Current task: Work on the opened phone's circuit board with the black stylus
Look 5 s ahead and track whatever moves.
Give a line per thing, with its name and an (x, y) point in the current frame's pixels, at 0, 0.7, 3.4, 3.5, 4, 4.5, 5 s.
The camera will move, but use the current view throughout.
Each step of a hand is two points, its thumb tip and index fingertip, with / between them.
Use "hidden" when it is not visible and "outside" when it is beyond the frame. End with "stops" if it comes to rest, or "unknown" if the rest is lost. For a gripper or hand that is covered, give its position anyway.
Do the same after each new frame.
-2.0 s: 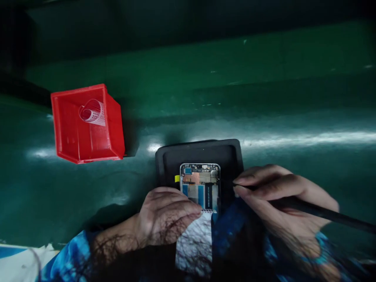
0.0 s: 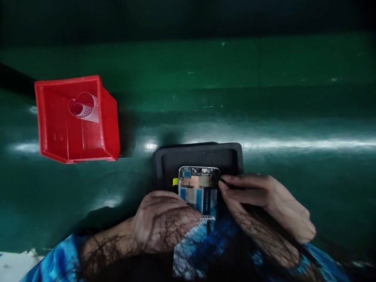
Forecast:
black stylus: (270, 222) (277, 213) (347, 109) outside (305, 244) (288, 230) (290, 230)
white backing sheet: (191, 248) (191, 258) (175, 207) (174, 219) (176, 243) (179, 241) (182, 240)
blue film strip: (221, 235) (227, 255) (223, 188) (221, 190) (209, 203) stops
opened phone: (199, 200) (196, 201) hidden (185, 216) stops
left hand: (192, 224)/(197, 219) (197, 218)/(197, 216) (177, 191)/(176, 181) (182, 195)/(182, 188) (188, 204)/(191, 207) (192, 206)/(192, 207) (194, 208)/(193, 208)
right hand: (222, 195)/(221, 199) (226, 185)/(236, 200) outside/(328, 84) outside/(351, 118) (240, 212)/(257, 231) (234, 208)/(248, 224) (232, 206)/(248, 225)

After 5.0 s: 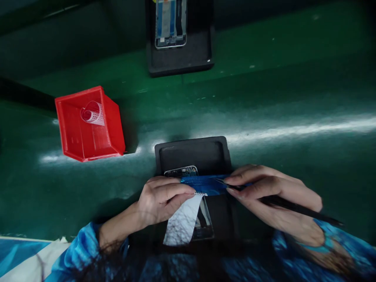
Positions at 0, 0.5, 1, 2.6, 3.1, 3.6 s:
black stylus: (282, 203) (281, 204) (280, 205) hidden hidden (247, 185)
white backing sheet: (183, 220) (184, 219) (183, 220) (191, 242) stops
blue film strip: (205, 185) (207, 186) (207, 188) (219, 209) stops
left hand: (194, 193)/(193, 192) (195, 193)/(192, 192) (193, 190)/(192, 191) (202, 213)/(203, 215) (202, 213)/(202, 218) (202, 213)/(201, 217)

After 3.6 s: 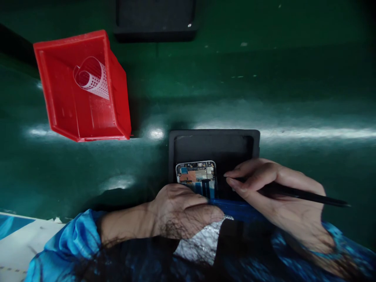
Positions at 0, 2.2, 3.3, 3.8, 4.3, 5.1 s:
black stylus: (287, 192) (286, 198) (343, 273) (342, 270) (341, 244) (283, 181)
white backing sheet: (201, 242) (200, 239) (201, 234) (201, 234) (201, 236) (199, 234)
blue film strip: (238, 211) (233, 209) (236, 200) (236, 200) (234, 203) (230, 201)
opened phone: (197, 192) (197, 189) (198, 181) (198, 181) (198, 181) (197, 187)
left hand: (215, 211)/(214, 217) (216, 212)/(215, 214) (216, 209)/(216, 202) (219, 209)/(216, 203) (218, 208)/(218, 203) (218, 205)/(218, 210)
right hand: (227, 180)/(247, 197) (231, 185)/(248, 201) (269, 236)/(288, 264) (270, 234)/(284, 257) (253, 209)/(289, 239) (227, 171)/(241, 185)

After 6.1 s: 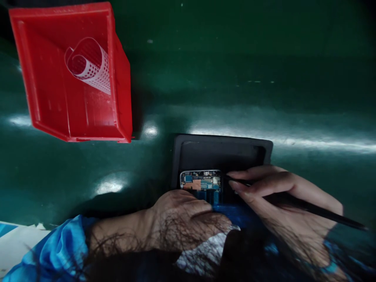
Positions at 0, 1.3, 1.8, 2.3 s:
black stylus: hidden (293, 207) (283, 223) (297, 209)

